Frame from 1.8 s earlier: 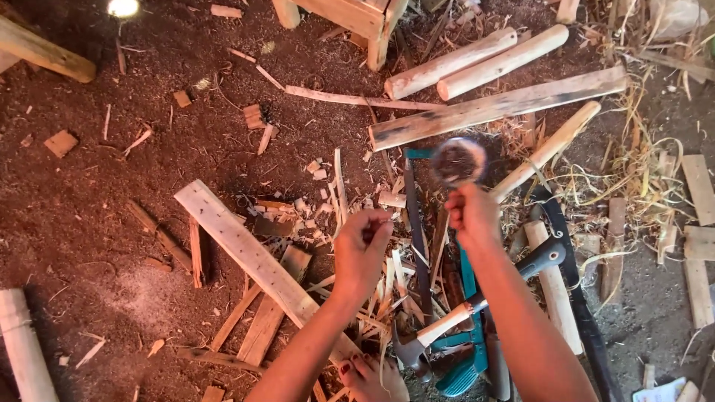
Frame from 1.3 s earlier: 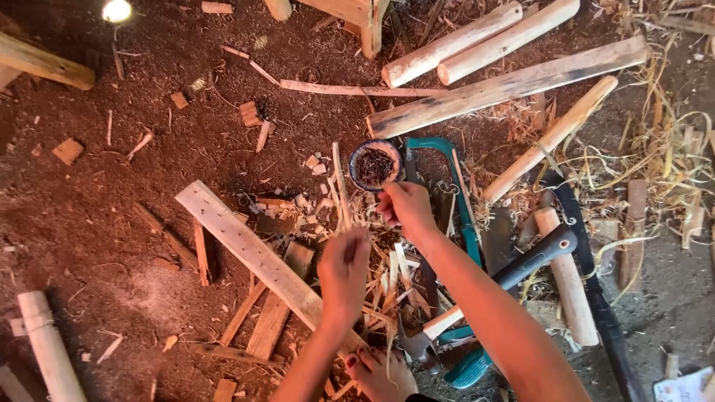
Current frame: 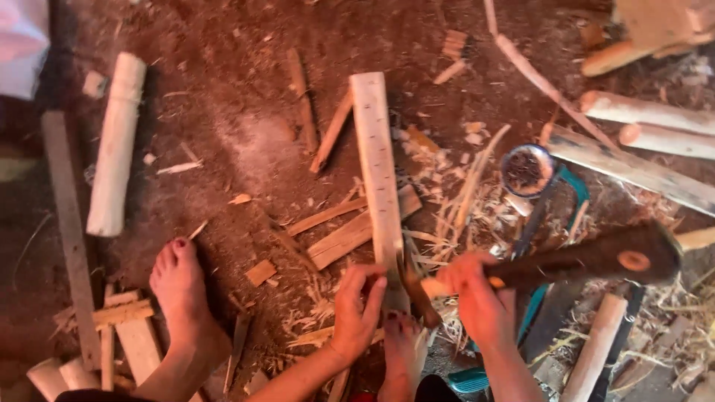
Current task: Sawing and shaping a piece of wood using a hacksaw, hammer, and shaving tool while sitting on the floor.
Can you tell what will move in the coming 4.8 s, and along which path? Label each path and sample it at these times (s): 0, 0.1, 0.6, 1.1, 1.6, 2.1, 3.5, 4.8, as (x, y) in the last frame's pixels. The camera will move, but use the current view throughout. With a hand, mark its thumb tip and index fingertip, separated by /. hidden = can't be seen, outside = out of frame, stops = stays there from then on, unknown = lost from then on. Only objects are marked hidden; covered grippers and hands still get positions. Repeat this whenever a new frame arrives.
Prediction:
claw hammer with black grip: (531, 271) (509, 245) (458, 189) (451, 304) (487, 377) (524, 269) (479, 372) outside
left hand: (383, 282)/(387, 270) (375, 276)/(380, 266) (372, 272)/(377, 266) (372, 256)/(375, 241) (400, 251)/(405, 263) (371, 221)/(370, 219) (402, 269)/(409, 272) (552, 194)/(533, 182)
right hand: (467, 267)/(468, 279) (451, 240)/(447, 250) (413, 189)/(414, 203) (414, 256)/(412, 283) (471, 351)/(462, 364) (463, 237)/(459, 264) (464, 361)/(453, 367) (564, 374)/(550, 390)

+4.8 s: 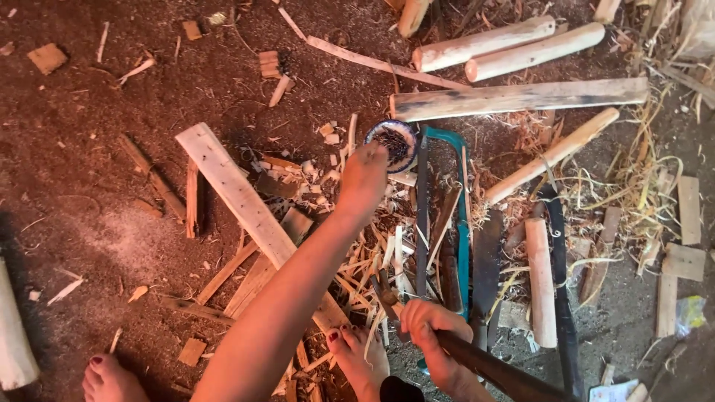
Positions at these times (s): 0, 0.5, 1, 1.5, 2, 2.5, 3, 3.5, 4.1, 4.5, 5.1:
claw hammer with black grip: (458, 348) (350, 310) (208, 179) (270, 354) (229, 192) (244, 179) (293, 319) (325, 373) (424, 362) (411, 329) (225, 194)
left hand: (382, 150)/(374, 142) (224, 274)/(227, 256) (225, 262)/(224, 246) (234, 259)/(240, 245) (244, 260)/(252, 248) (241, 257)/(252, 247) (246, 251)/(257, 235) (295, 261)/(301, 261) (347, 190)/(346, 181) (290, 240)/(290, 226) (234, 255)/(213, 232)
right hand: (418, 326)/(418, 343) (281, 294)/(295, 318) (164, 186)/(195, 231) (226, 344)/(250, 351) (183, 208)/(209, 249) (192, 179)/(226, 213) (256, 307)/(274, 315) (295, 376)/(310, 373) (390, 344)/(390, 361) (358, 310)/(360, 330) (171, 205)/(200, 250)

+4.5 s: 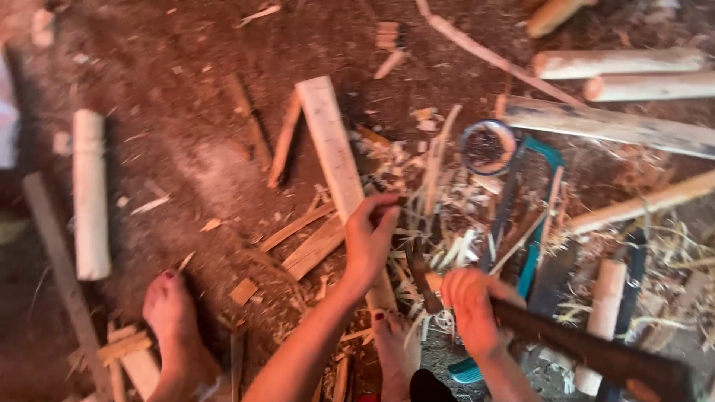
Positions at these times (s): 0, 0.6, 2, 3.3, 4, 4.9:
claw hammer with black grip: (531, 326) (403, 147) (554, 386) (355, 126) (404, 245) (478, 322)
left hand: (393, 213)/(395, 200) (344, 212)/(328, 186) (431, 242)/(438, 232) (337, 193)/(327, 169) (334, 187)/(338, 184) (459, 142)/(459, 135)
right hand: (477, 292)/(466, 313) (341, 147)/(351, 195) (492, 338)/(492, 360) (314, 110)/(323, 157) (359, 203)/(357, 236) (436, 290)/(427, 308)

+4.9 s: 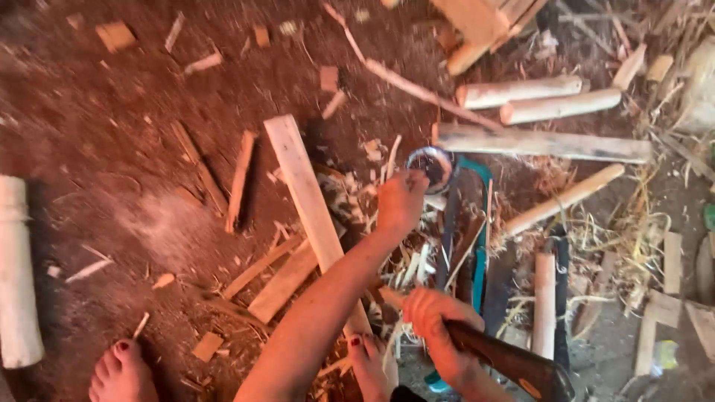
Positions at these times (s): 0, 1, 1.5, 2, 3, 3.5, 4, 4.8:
claw hammer with black grip: (469, 341) (367, 123) (400, 311) (472, 366) (492, 308) (343, 139) (367, 187) (465, 388)
left hand: (421, 182)/(419, 176) (317, 230)/(315, 225) (311, 231)/(319, 224) (375, 277)/(377, 257) (331, 262)/(330, 249) (329, 253)/(317, 235) (311, 242)/(313, 227) (382, 294)/(383, 293)
right hand: (430, 317)/(423, 335) (330, 105)/(339, 154) (372, 297)/(372, 308) (459, 369)/(452, 378) (447, 295)/(450, 309) (299, 129)/(319, 174) (322, 178)/(327, 190) (454, 390)/(446, 395)

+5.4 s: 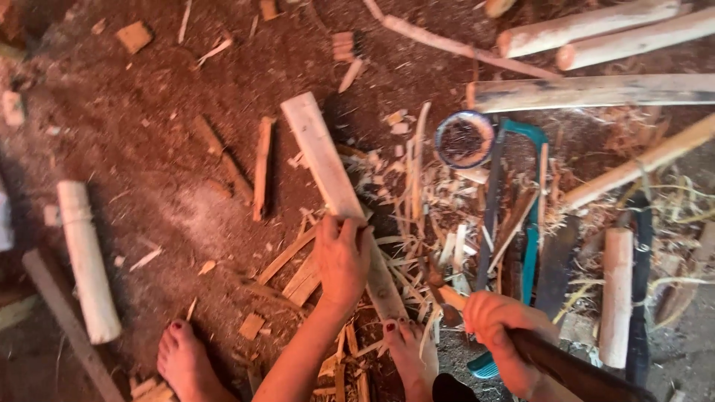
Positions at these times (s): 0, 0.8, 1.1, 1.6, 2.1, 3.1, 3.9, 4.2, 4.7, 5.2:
claw hammer with black grip: (525, 345) (537, 325) (534, 260) (310, 26) (363, 281) (485, 343) (480, 345) (503, 344) (511, 336) (528, 332)
left hand: (366, 227)/(360, 224) (467, 149)/(471, 138) (348, 180)/(342, 163) (335, 197)/(314, 165) (322, 198)/(324, 184) (426, 255)/(427, 235) (419, 264)/(422, 246) (401, 235)/(397, 232) (399, 231)/(398, 219) (475, 158)/(473, 135)
right hand: (488, 330)/(483, 338) (498, 304)/(491, 321) (483, 243)/(486, 262) (271, 7)/(285, 46) (320, 257)/(325, 267) (458, 339)/(454, 343) (459, 353)/(463, 357) (473, 338)/(476, 343) (476, 329)/(481, 337) (491, 321)/(496, 332)

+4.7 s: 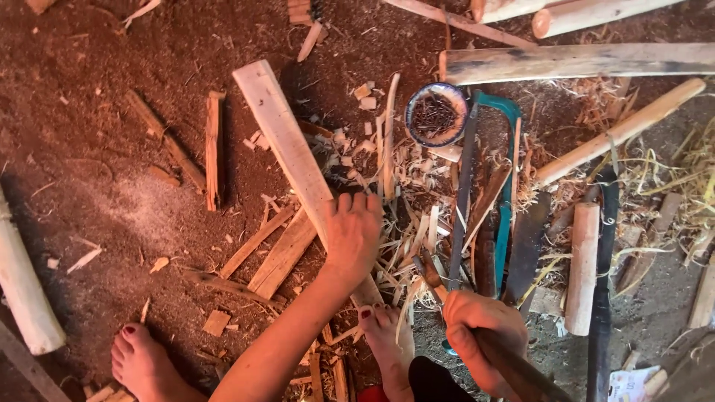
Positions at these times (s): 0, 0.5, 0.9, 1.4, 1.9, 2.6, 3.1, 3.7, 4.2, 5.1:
claw hammer with black grip: (483, 338) (501, 334) (469, 241) outside (282, 146) (458, 391) (530, 350) (507, 259) (534, 269) (501, 361)
pale wooden plank studded with nails: (312, 188) (312, 188) (312, 188) (312, 188) (312, 188) (312, 188) (312, 188) (312, 188) (312, 188) (320, 201)
left hand: (368, 219)/(367, 205) (449, 141)/(448, 116) (300, 190)/(297, 173) (284, 181)/(275, 155) (267, 186)/(271, 164) (365, 261)/(374, 253) (400, 239)/(426, 258) (443, 320)/(453, 309) (460, 154)/(462, 151) (348, 269)/(310, 247)
right hand: (446, 331)/(452, 339) (462, 323)/(467, 334) (393, 230)/(406, 255) outside (217, 113)/(222, 136) (445, 401)/outside (473, 326)/(486, 362) (485, 239)/(489, 248) (519, 244)/(514, 269) (574, 365)/(535, 369)

